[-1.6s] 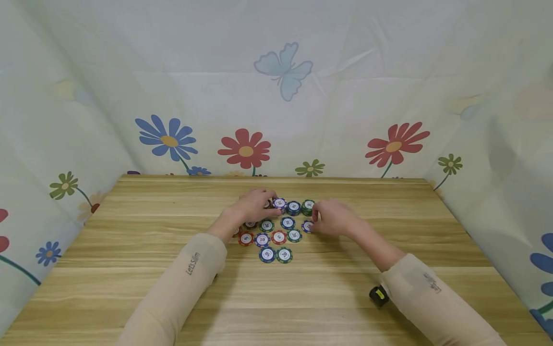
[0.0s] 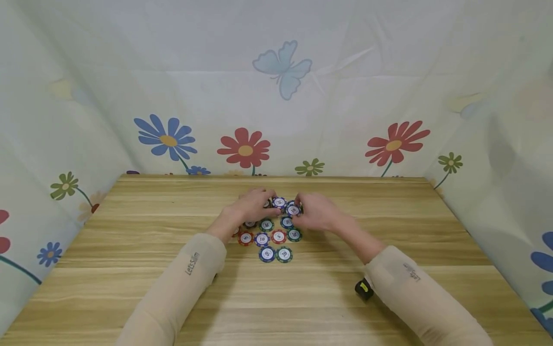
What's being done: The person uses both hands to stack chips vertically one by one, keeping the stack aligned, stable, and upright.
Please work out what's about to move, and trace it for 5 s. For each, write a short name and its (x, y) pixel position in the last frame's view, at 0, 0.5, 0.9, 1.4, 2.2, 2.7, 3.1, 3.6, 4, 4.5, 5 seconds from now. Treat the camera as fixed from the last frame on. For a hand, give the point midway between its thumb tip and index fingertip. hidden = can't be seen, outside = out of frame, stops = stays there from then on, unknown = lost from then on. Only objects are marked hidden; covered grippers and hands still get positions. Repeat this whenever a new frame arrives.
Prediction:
purple poker chip: (294, 210) (286, 202) (283, 202) stops
green poker chip: (294, 235) (294, 235) (294, 235) (294, 235) (294, 235) (294, 235) (294, 235) (304, 234) (304, 234) (309, 231) (310, 231)
right hand: (298, 211) (292, 204) (287, 204) (288, 202) (288, 202) (297, 218) (304, 228) (312, 227) (312, 229) (315, 229) (317, 232)

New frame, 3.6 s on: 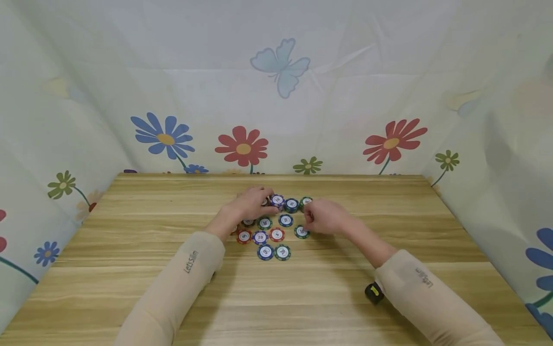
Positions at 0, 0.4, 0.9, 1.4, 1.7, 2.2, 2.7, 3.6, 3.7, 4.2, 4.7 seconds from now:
green poker chip: (302, 232) (302, 232) (307, 229) (308, 229) (310, 227) (312, 208) (311, 202) stops
right hand: (309, 225) (310, 227) (313, 226) (314, 230) (317, 227) (316, 209) (315, 204) stops

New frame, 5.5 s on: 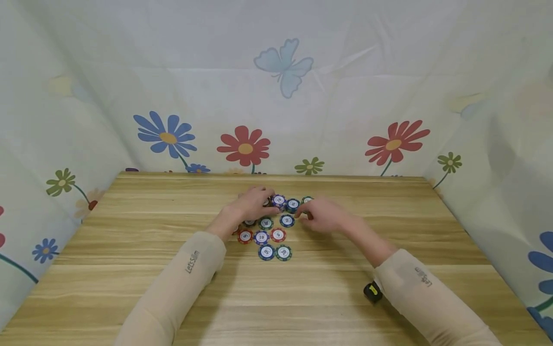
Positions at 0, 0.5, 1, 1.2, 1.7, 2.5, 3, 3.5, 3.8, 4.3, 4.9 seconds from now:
blue poker chip: (287, 220) (290, 222) (297, 225) (298, 226) (298, 225) (297, 210) (294, 202) stops
right hand: (302, 218) (298, 226) (302, 226) (302, 224) (302, 225) (302, 212) (300, 206) (299, 205) (299, 204) (299, 205) (302, 213)

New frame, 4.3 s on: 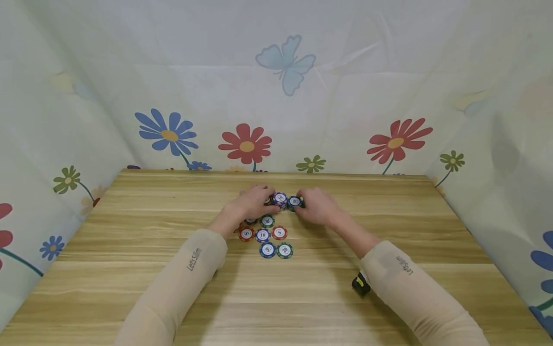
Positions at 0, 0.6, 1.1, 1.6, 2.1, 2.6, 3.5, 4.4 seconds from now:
green poker chip: (284, 250) (284, 250) (284, 250) (287, 250) (299, 247) (307, 234) (309, 230) (314, 201)
right hand: (300, 203) (303, 211) (300, 233) (299, 243) (310, 240) (314, 229) (313, 229) (318, 202)

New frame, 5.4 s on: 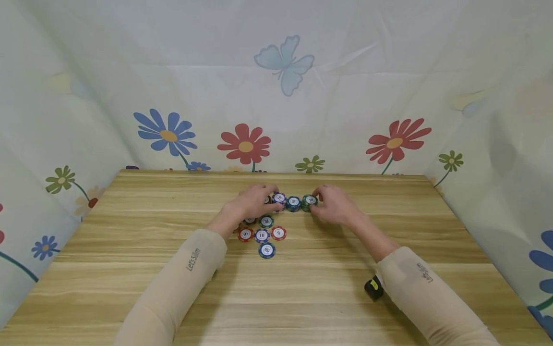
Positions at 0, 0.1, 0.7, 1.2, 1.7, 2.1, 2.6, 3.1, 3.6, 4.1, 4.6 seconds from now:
red poker chip: (279, 233) (279, 233) (279, 233) (279, 233) (279, 233) (278, 233) (286, 236) (287, 236) (285, 235) (282, 223) (272, 211)
left hand: (285, 199) (285, 199) (285, 199) (282, 200) (264, 197) (253, 204) stops
right hand: (315, 201) (315, 201) (313, 200) (307, 205) (293, 229) (289, 238) (293, 237) (293, 234) (293, 235) (288, 225) (281, 213)

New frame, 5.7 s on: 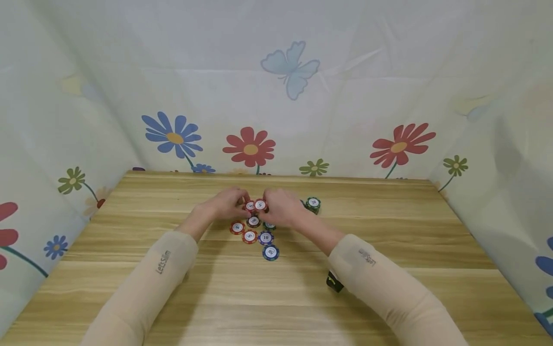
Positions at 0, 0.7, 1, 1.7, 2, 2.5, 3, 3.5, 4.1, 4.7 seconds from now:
left hand: (255, 208) (254, 208) (254, 208) (254, 208) (254, 207) (253, 207) (254, 208) (257, 203) (261, 218) (278, 251)
right hand: (269, 208) (262, 209) (262, 208) (260, 210) (260, 209) (259, 204) (276, 197) (303, 194) (316, 202) (316, 203)

